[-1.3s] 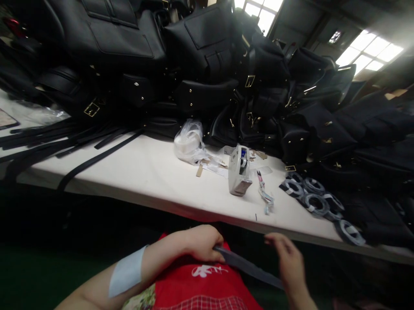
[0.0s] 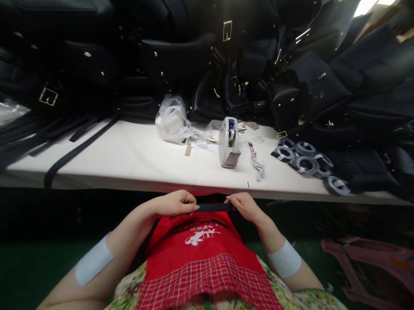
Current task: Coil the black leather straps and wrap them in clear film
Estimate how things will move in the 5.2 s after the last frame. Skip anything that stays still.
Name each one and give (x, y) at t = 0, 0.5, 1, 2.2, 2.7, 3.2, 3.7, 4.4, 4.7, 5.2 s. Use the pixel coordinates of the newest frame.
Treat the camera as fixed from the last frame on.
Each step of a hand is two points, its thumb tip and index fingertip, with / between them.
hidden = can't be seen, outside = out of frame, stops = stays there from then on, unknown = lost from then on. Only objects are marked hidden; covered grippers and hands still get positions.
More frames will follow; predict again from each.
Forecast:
black leather strap in clear film: (212, 207) (213, 200) (222, 191) (218, 193) (227, 201) (227, 190) (204, 193) (203, 166) (196, 160) (218, 178)
left hand: (204, 209)/(189, 216) (198, 196)/(187, 209) (224, 190)/(227, 195) (217, 181)/(222, 181) (228, 187)/(230, 215) (220, 192)/(218, 204) (205, 168)/(210, 174) (189, 151)/(197, 168) (175, 135)/(190, 140) (214, 181)/(202, 191)
right hand: (226, 197)/(224, 208) (224, 216)/(222, 191) (228, 200)/(222, 218) (218, 214)/(204, 221) (223, 205)/(217, 195) (235, 190)/(232, 195) (205, 220)/(199, 229) (220, 193)/(221, 191) (217, 191)/(211, 196) (226, 178)/(223, 188)

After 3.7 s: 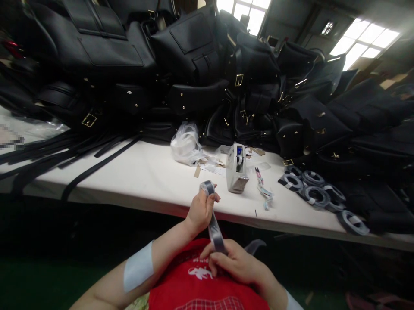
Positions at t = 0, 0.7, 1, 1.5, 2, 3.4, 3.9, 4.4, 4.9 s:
black leather strap in clear film: (213, 220) (212, 190) (206, 184) (227, 204) (218, 206) (217, 248) (205, 248) (198, 252) (197, 248)
white paper strip: hidden hidden hidden hidden hidden hidden (211, 170) (196, 176) (199, 185)
left hand: (216, 194)/(219, 199) (201, 175)/(208, 193) (190, 160)/(202, 165) (222, 207)/(209, 217) (212, 184)/(224, 201) (221, 232)/(224, 223) (205, 212)/(211, 234) (195, 214)/(203, 232) (192, 213)/(203, 230)
right hand: (213, 252)/(205, 262) (228, 221)/(228, 218) (225, 218)/(218, 223) (234, 205)/(231, 215) (227, 210)/(213, 204) (217, 252)/(217, 245) (211, 245)/(211, 242) (196, 180)/(197, 172) (211, 181)/(209, 181)

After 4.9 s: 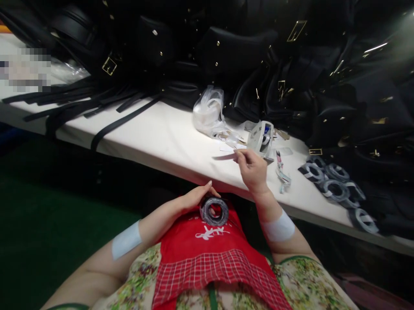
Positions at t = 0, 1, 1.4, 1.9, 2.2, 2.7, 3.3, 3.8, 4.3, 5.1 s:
black leather strap in clear film: (214, 212) (221, 212) (224, 214) (226, 222) (225, 221) (228, 216) (231, 214) (229, 199) (236, 194) (239, 202)
white paper strip: (225, 157) (238, 205) (233, 202) (233, 205) (233, 204) (231, 206) (234, 213) (234, 197) (239, 194) (243, 203)
left hand: (213, 182)/(220, 199) (220, 183)/(227, 200) (227, 188)/(229, 203) (232, 206)/(228, 212) (231, 204)/(227, 210) (229, 207)/(227, 201) (235, 223)/(232, 213) (237, 201)/(233, 205) (237, 198)/(236, 199) (237, 207)/(237, 207)
right hand: (238, 155)/(234, 155) (246, 200)/(242, 200) (234, 196)/(230, 196) (230, 193)/(227, 203) (226, 201)/(226, 200) (230, 200)/(229, 201) (232, 210)/(233, 210) (238, 204)/(229, 194) (286, 160)/(279, 159) (271, 169)/(266, 172)

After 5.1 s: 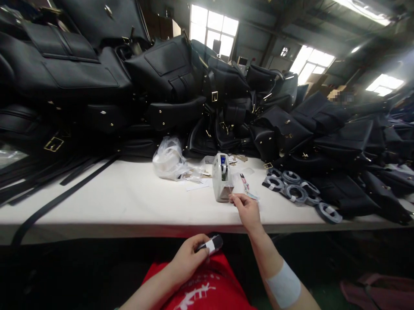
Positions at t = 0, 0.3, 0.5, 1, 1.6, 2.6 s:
white paper strip: (210, 246) (212, 246) (210, 245) (211, 246) (210, 241) (206, 237)
small piece of clear tape: (230, 194) (229, 197) (229, 196) (228, 210) (212, 245) hidden
left hand: (209, 252)/(212, 252) (212, 252)/(215, 250) (210, 251)/(214, 248) (211, 249)/(214, 247) (211, 246)/(214, 242) (201, 227)/(210, 241)
right hand: (232, 196)/(230, 200) (230, 198)/(228, 201) (230, 198)/(228, 198) (229, 211)/(228, 212) (213, 248)/(213, 253) (209, 246)/(210, 252)

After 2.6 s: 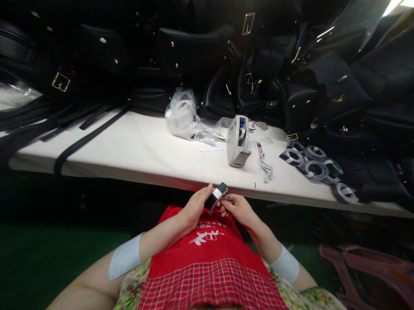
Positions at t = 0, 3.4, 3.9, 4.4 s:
clear plastic film sleeve: hidden (178, 117) (158, 137) (182, 204)
left hand: (213, 184)/(220, 197) (182, 130)/(183, 133) (156, 157)/(156, 166) (181, 222)/(181, 226)

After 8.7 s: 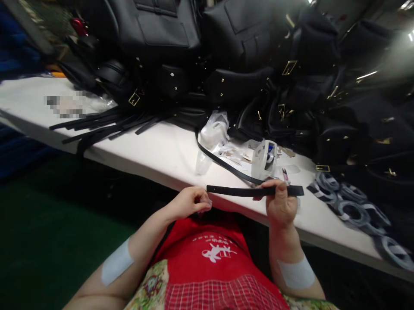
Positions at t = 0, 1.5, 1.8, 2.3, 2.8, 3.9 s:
black leather strap: (249, 183) (243, 188) (244, 189) (245, 191) (246, 193) (243, 165)
clear plastic film sleeve: (206, 205) (203, 209) (204, 209) (202, 212) (203, 212) (213, 198)
left hand: (212, 207)/(206, 208) (205, 214)/(198, 214) (203, 214)/(198, 214) (205, 216)/(201, 214) (208, 207)/(207, 212) (212, 189)/(213, 197)
right hand: (281, 184)/(264, 187) (272, 186)/(258, 191) (275, 186)/(260, 192) (270, 188)/(256, 194) (265, 182)/(253, 190) (218, 180)/(206, 178)

